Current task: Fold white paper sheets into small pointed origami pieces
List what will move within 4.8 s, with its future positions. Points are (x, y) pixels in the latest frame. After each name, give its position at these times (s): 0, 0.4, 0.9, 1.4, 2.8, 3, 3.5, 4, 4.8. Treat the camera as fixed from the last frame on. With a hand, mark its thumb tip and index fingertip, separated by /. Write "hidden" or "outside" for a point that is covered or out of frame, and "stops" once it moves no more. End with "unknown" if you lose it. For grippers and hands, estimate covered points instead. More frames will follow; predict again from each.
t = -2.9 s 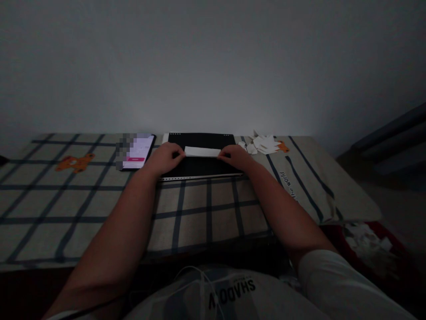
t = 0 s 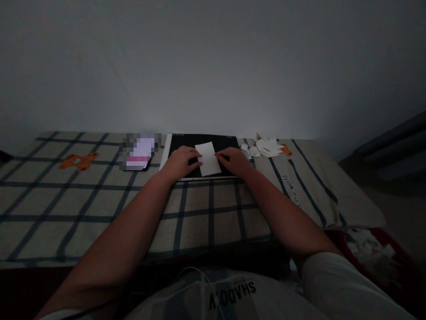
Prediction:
left hand: (201, 163)/(202, 157) (201, 163)/(202, 159) (202, 163)/(204, 160) (207, 166)/(206, 159) (202, 163)/(201, 166) (201, 162)/(201, 165) (201, 161)/(199, 163) (200, 161)/(200, 161) (199, 156)/(199, 152)
right hand: (217, 157)/(214, 156) (217, 158)/(210, 156) (214, 162)/(211, 162) (214, 164)/(217, 165) (214, 166)/(214, 167) (215, 165)/(215, 168) (217, 162)/(214, 163) stops

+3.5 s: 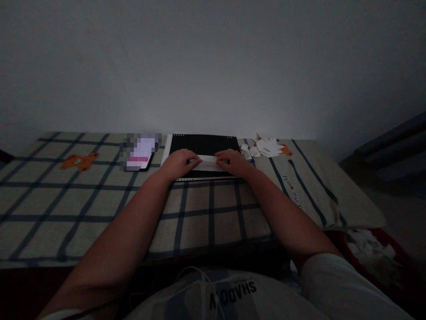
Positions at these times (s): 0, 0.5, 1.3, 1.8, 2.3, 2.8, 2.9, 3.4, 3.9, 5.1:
left hand: (201, 161)/(199, 163) (201, 161)/(200, 161) (199, 157)/(199, 152) (205, 159)/(204, 151) stops
right hand: (217, 162)/(215, 164) (217, 162)/(215, 163) (216, 161)/(216, 162) (212, 163)/(214, 166) (208, 163)/(208, 168) (210, 165)/(213, 166) (212, 162)/(213, 163) (212, 160)/(210, 162) (213, 162)/(209, 163) (212, 168)/(212, 171)

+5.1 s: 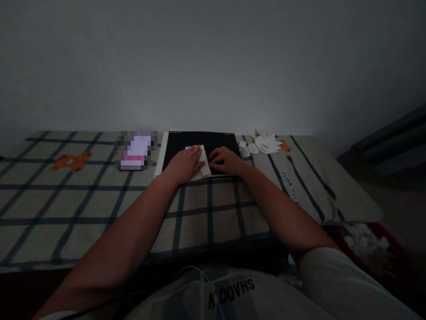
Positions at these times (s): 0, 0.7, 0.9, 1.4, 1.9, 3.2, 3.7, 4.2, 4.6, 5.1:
right hand: (210, 166)/(210, 169) (210, 167)/(205, 163) (210, 166)/(206, 161) (211, 163)/(207, 162) (211, 163)/(207, 163) (212, 164)/(204, 162) stops

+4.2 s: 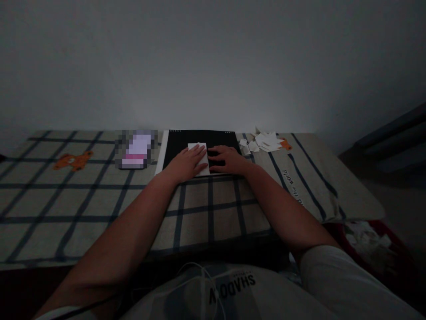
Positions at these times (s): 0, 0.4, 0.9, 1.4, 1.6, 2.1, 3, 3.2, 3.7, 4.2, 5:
right hand: (211, 169)/(206, 159) (210, 169)/(205, 161) (209, 169)/(205, 158) (208, 170)/(205, 158) (208, 170)/(205, 158) (211, 171)/(207, 171) (210, 171)/(206, 172) (210, 171)/(206, 172) (211, 171)/(206, 171) (210, 165)/(204, 163) (211, 166)/(205, 166)

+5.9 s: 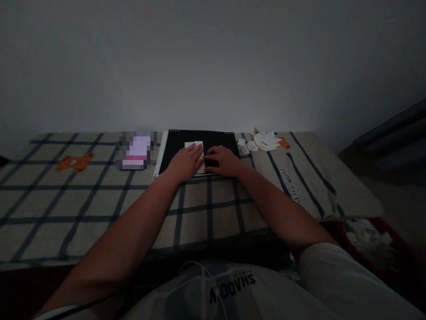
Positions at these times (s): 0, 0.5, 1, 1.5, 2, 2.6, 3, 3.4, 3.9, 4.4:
right hand: (205, 170)/(203, 160) (207, 162)/(202, 158) (204, 164)/(203, 158) (203, 164)/(200, 159) (207, 161)/(201, 158) (206, 162)/(201, 158) (207, 162)/(203, 163) (207, 166)/(205, 168) (205, 164)/(202, 159) (204, 163)/(201, 159)

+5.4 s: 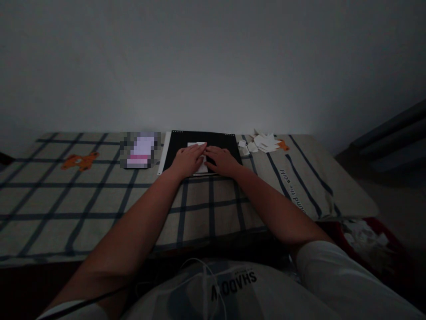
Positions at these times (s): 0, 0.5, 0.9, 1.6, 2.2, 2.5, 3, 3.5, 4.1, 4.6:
left hand: (202, 157)/(206, 144) (202, 157)/(205, 144) (199, 154)/(200, 147) (198, 154)/(200, 146) (198, 154)/(200, 146) (198, 153)/(200, 148) (198, 149)/(199, 148) (198, 150)/(199, 149) (198, 153)/(199, 150) (199, 155)/(199, 149)

